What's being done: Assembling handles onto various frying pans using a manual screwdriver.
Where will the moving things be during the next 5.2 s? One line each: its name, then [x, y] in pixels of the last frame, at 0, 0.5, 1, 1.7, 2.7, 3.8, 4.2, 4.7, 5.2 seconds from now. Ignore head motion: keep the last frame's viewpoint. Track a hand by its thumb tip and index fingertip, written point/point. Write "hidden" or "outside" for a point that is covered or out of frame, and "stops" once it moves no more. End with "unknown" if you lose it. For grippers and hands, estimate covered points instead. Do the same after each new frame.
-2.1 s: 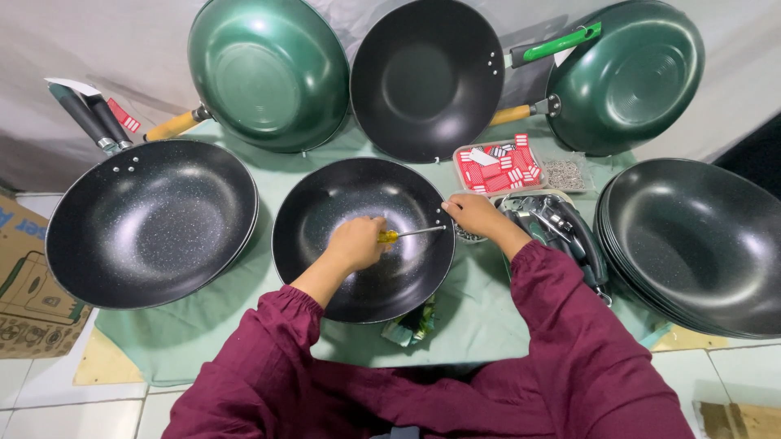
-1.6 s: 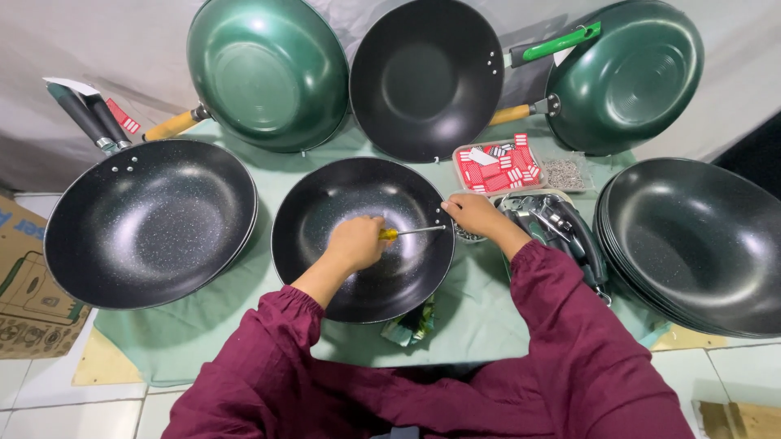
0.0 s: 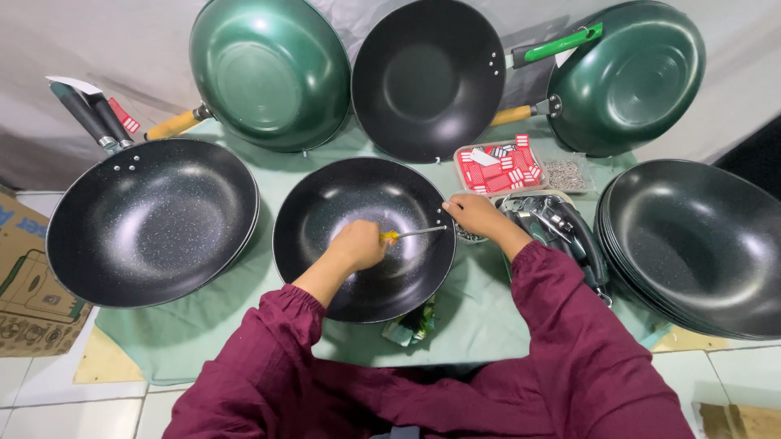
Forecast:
left hand: [386, 244]/[374, 240] [387, 243]/[377, 236] [383, 244]/[377, 231] [383, 247]/[379, 222] [388, 244]/[377, 236] [385, 242]/[376, 236] [383, 245]/[380, 225] [384, 242]/[378, 228] [384, 242]/[376, 233]

